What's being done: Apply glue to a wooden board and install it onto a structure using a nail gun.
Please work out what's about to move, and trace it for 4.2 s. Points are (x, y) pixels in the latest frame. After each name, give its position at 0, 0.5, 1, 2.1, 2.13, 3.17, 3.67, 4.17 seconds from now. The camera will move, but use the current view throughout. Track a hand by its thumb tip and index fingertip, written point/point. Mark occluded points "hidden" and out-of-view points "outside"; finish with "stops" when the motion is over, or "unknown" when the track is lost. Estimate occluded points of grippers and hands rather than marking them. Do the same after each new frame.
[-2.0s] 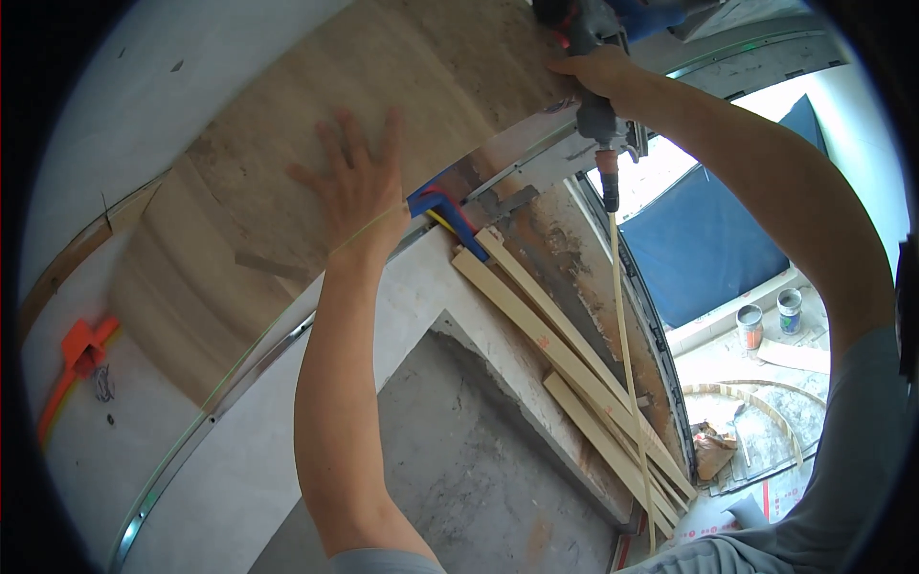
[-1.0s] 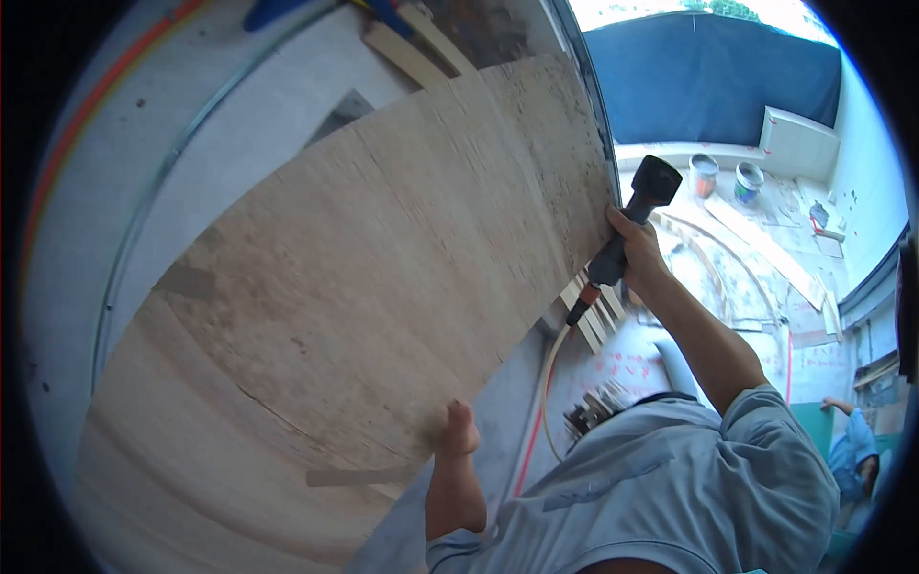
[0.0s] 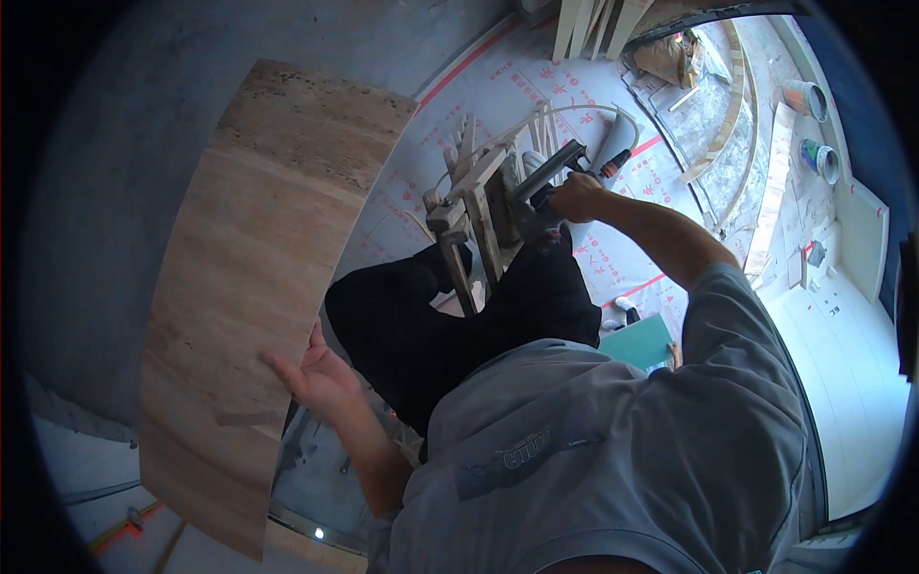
rectangular plywood board: (251, 273) (348, 219) (335, 279) (324, 342) (323, 344) (269, 323) (265, 294) (255, 247)
pneumatic nail gun with hose: (557, 187) (521, 180) (500, 206) stops
left hand: (268, 359)/(250, 331) (308, 322)/(312, 301) (345, 310)/(353, 284) (347, 344)/(344, 319) (343, 344)/(339, 319) (289, 370)/(284, 328) (294, 375)/(291, 332) (278, 358)/(273, 309)
right hand: (568, 209)/(569, 206) (511, 213)/(511, 206) (574, 221)/(579, 205) (441, 126)/(428, 99) (436, 145)/(416, 118) (350, 227)/(334, 210) (423, 152)/(372, 153) (493, 129)/(418, 120)

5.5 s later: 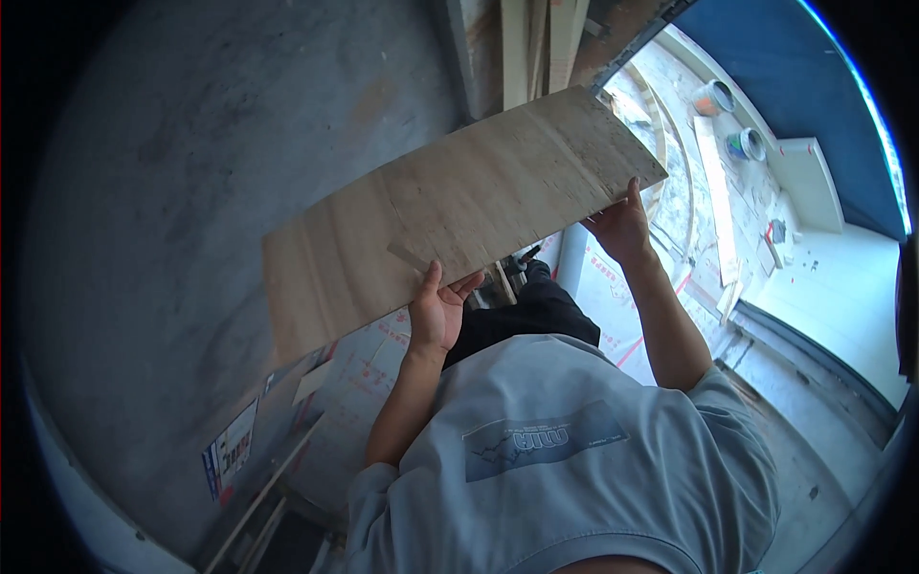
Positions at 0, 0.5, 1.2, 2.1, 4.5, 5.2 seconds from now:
rectangular plywood board: (459, 212) (503, 199) (503, 190) (533, 210) (460, 471) (379, 457)
left hand: (432, 261)/(452, 246) (480, 248)/(499, 239) (529, 229)/(529, 226) (506, 234)/(512, 242) (442, 444)/(450, 449) (381, 447)/(385, 448)
right hand: (636, 176)/(594, 174) (670, 225)/(645, 215) (652, 392)/(648, 397) (523, 380)/(543, 369) (427, 363)/(431, 365) (348, 444)/(357, 445)

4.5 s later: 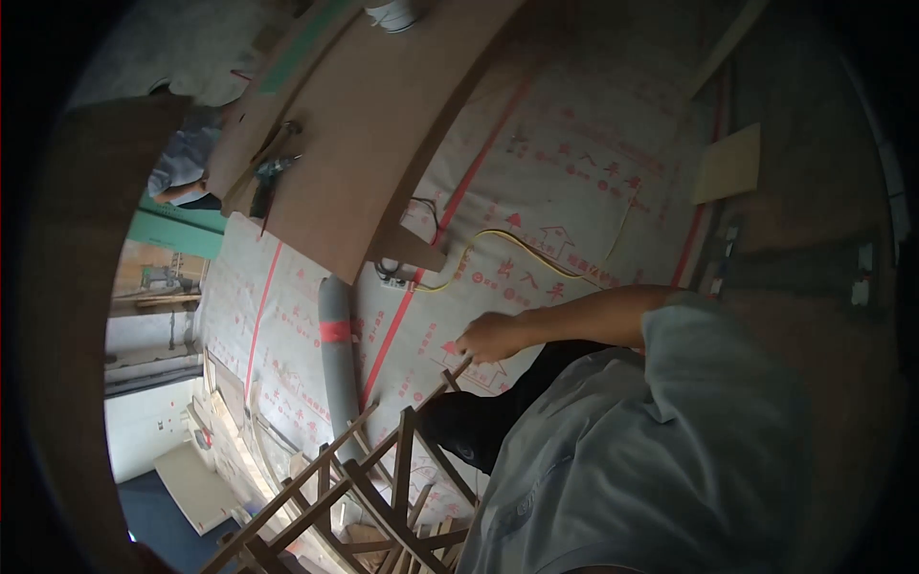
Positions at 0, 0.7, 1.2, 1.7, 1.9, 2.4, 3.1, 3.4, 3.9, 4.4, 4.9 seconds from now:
rectangular plywood board: (65, 316) (596, 10) outside outside outside outside outside outside outside outside outside
right hand: (465, 370)/(457, 360) (680, 60)/(656, 58) outside outside outside outside outside outside outside outside outside

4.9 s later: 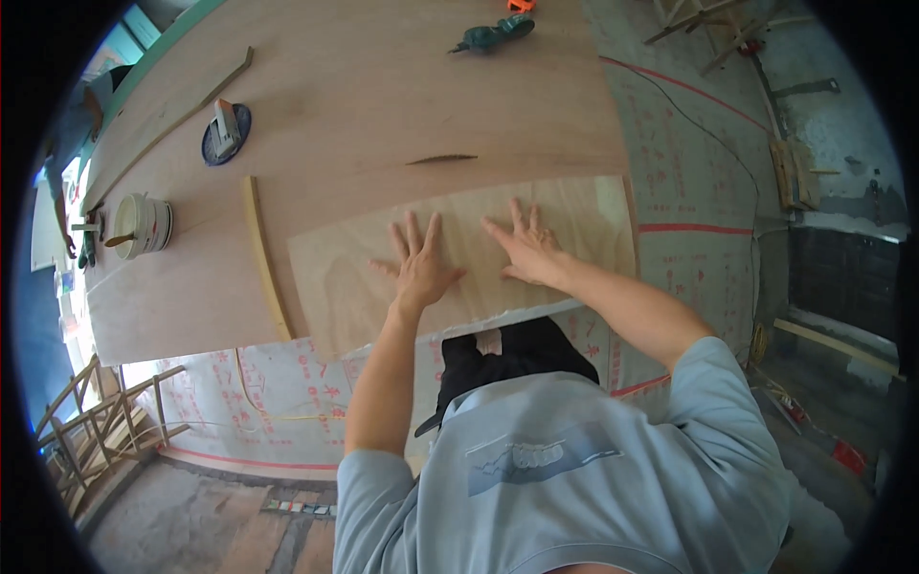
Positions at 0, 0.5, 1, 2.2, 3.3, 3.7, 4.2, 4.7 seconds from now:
rectangular plywood board: (467, 258) (436, 274) hidden (527, 277) (467, 261) (466, 258) (473, 253) (471, 250)
orange tape measure: (520, 4) (520, 4) (584, 0) (713, 271) (679, 223) (637, 199) (660, 198) (658, 195)
right hand: (508, 269)/(491, 220) outside outside (635, 217)/(628, 178) (673, 218)/(661, 200) (625, 197)/(615, 185) (645, 201)/(633, 187) (642, 199)/(630, 187)

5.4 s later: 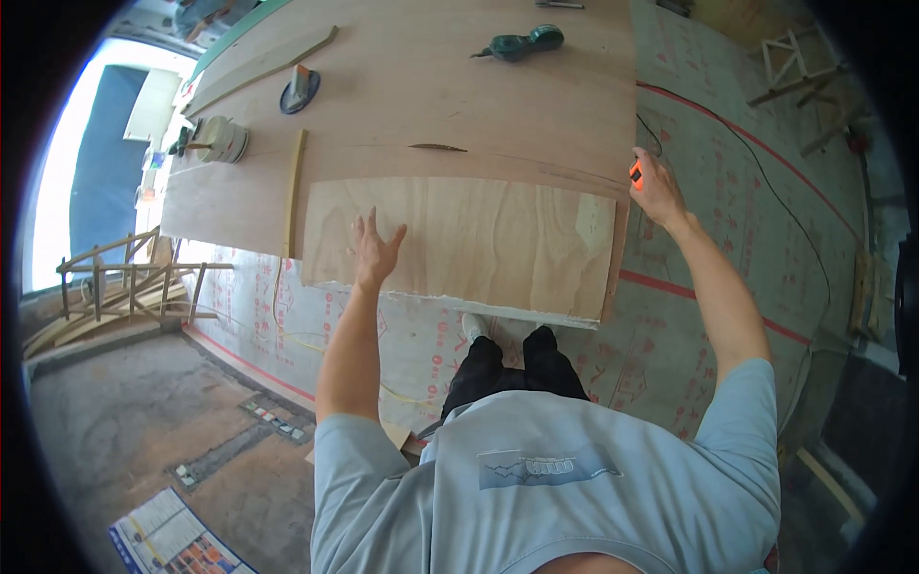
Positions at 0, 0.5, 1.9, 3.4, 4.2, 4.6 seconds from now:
rectangular plywood board: (459, 244) (459, 244) (202, 325) (235, 365) (200, 373) (170, 373)
orange tape measure: (638, 175) (601, 140) (145, 321) (562, 123) (132, 304) (92, 313)
left hand: (400, 231)/(369, 211) (419, 354)/(436, 350) (212, 368)/(213, 355) (236, 375)/(232, 364) (200, 380)/(193, 372) (171, 379)/(166, 374)
right hand: (637, 183)/(630, 148) (540, 163)/(543, 139) (190, 337)/(175, 337) (600, 126)/(614, 120) (183, 280)/(190, 276) (138, 290)/(140, 287)

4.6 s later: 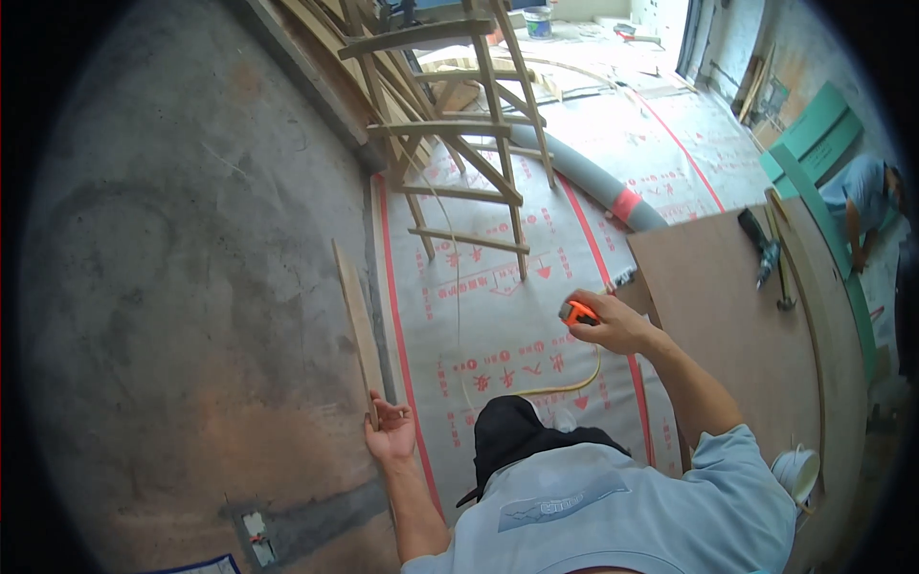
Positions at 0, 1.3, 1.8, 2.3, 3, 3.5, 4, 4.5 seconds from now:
rectangular plywood board: (368, 380) outside outside outside outside (351, 17) outside outside
orange tape measure: (579, 313) outside hidden hidden hidden outside outside hidden
left hand: (367, 411)/(368, 393) outside outside outside outside (325, 37)/(343, 33) outside outside
right hand: (577, 330)/(574, 315) (444, 54)/(455, 54) (437, 55)/(445, 65) (533, 13)/(534, 19) outside outside outside outside

